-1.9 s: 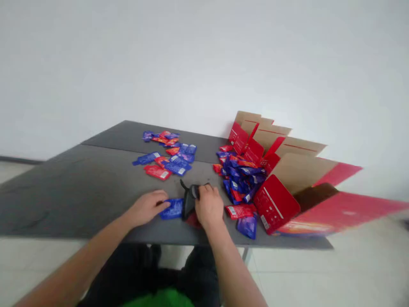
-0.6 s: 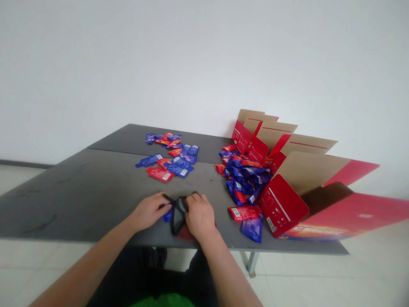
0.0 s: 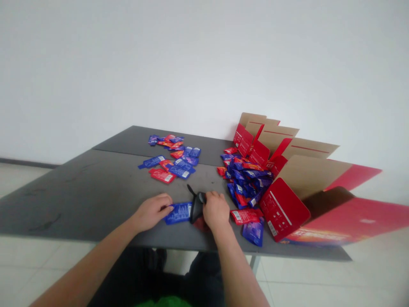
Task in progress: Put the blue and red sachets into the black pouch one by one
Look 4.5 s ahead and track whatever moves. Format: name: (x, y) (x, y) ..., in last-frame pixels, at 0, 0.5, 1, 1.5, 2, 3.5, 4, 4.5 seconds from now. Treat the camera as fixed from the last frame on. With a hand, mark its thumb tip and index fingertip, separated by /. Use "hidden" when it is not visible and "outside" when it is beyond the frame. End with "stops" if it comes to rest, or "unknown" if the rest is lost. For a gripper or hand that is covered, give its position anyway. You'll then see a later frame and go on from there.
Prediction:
black and dark red pouch-like object: (200, 210) (199, 209) (200, 209) (198, 210) (200, 214) (206, 241) stops
blue sachet: (178, 213) (178, 214) (178, 213) (178, 214) (179, 213) (180, 213) (181, 213) (181, 205)
left hand: (173, 208)/(168, 213) (172, 208)/(167, 214) (172, 208)/(168, 214) (173, 208)/(168, 214) (173, 208)/(168, 215) (157, 230)/(167, 212) (172, 226)/(177, 211) (170, 207)/(173, 208)
right hand: (207, 202)/(204, 200) (205, 202)/(203, 200) (205, 202)/(203, 201) (204, 201)/(202, 200) (207, 206)/(204, 207) (215, 225)/(214, 227) stops

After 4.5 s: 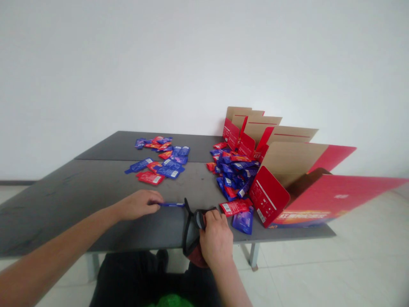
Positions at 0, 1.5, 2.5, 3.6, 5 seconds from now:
black and dark red pouch-like object: (197, 235) (161, 210) (157, 208) (161, 211) (187, 194)
left hand: (159, 207)/(163, 208) (155, 205)/(153, 212) stops
right hand: (206, 221)/(204, 222) (168, 197)/(168, 194) (164, 196)/(165, 195) (168, 196)/(167, 197) (192, 185)/(190, 184)

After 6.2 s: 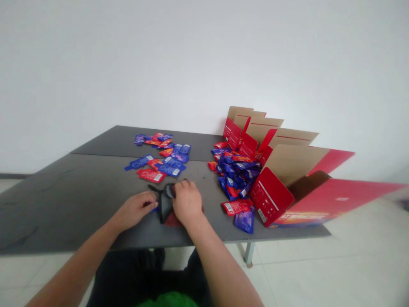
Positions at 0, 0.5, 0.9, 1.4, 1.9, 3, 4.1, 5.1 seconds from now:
black and dark red pouch-like object: (171, 205) (172, 202) (187, 197) (194, 197) (194, 196) (193, 196) (178, 200) (185, 228)
blue sachet: (157, 207) (159, 208) (168, 207) (172, 206) (172, 206) (172, 206) (163, 207) (170, 206)
right hand: (179, 193)/(178, 193) (181, 190)/(180, 191) (193, 185)/(192, 186) (194, 187)/(195, 190) (196, 185)/(197, 189) (195, 185)/(195, 188) (183, 188)/(184, 191) (195, 212)/(193, 214)

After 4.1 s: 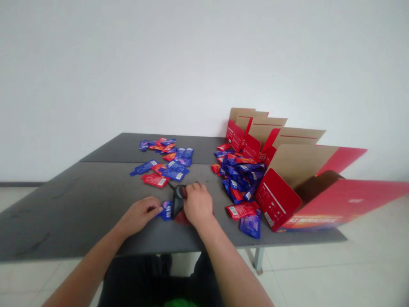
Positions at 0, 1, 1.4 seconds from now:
black and dark red pouch-like object: (182, 204) (189, 232) (189, 244)
left hand: (163, 208)/(157, 215) (162, 207)/(156, 214) (167, 186)/(169, 191)
right hand: (187, 191)/(188, 194) (198, 216)/(197, 218) (192, 234)/(192, 233)

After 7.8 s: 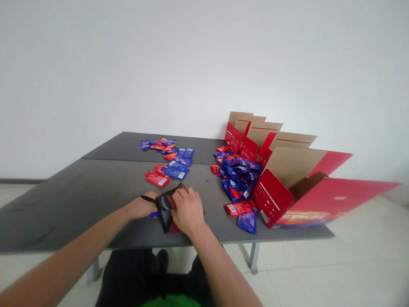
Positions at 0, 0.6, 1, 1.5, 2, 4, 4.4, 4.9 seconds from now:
black and dark red pouch-like object: (171, 211) (173, 212) (165, 217) (178, 206) (176, 211) (175, 229) (168, 218) (184, 210)
blue sachet: (154, 215) (158, 220) (160, 219) (162, 217) (160, 221) hidden (152, 211) (167, 209)
left hand: (168, 209)/(169, 209) (165, 207)/(163, 211) (163, 209)/(164, 212) (165, 208)/(161, 214) (164, 210)/(160, 216) unknown
right hand: (173, 207)/(173, 203) (177, 201)/(177, 198) (170, 209)/(170, 203) (183, 199)/(182, 195) (180, 204)/(179, 198) (174, 214)/(179, 210) (171, 208)/(172, 207) (184, 203)/(188, 201)

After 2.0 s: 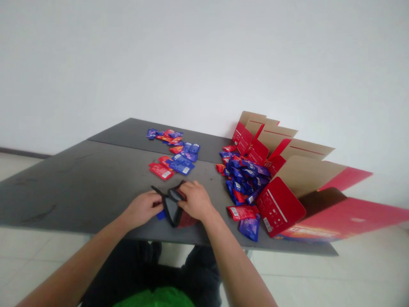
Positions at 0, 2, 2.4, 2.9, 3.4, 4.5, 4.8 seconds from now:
black and dark red pouch-like object: (178, 207) (175, 226) (169, 213) (186, 207) (176, 212) (195, 204) (167, 212)
blue sachet: (161, 215) hidden (154, 204) (168, 204) (159, 205) (172, 208) hidden
right hand: (182, 201)/(183, 194) (176, 210)/(181, 206) (173, 204)/(174, 203) (186, 200)/(190, 198) (176, 204)/(184, 200) (196, 196)/(196, 195) (172, 202)/(174, 200)

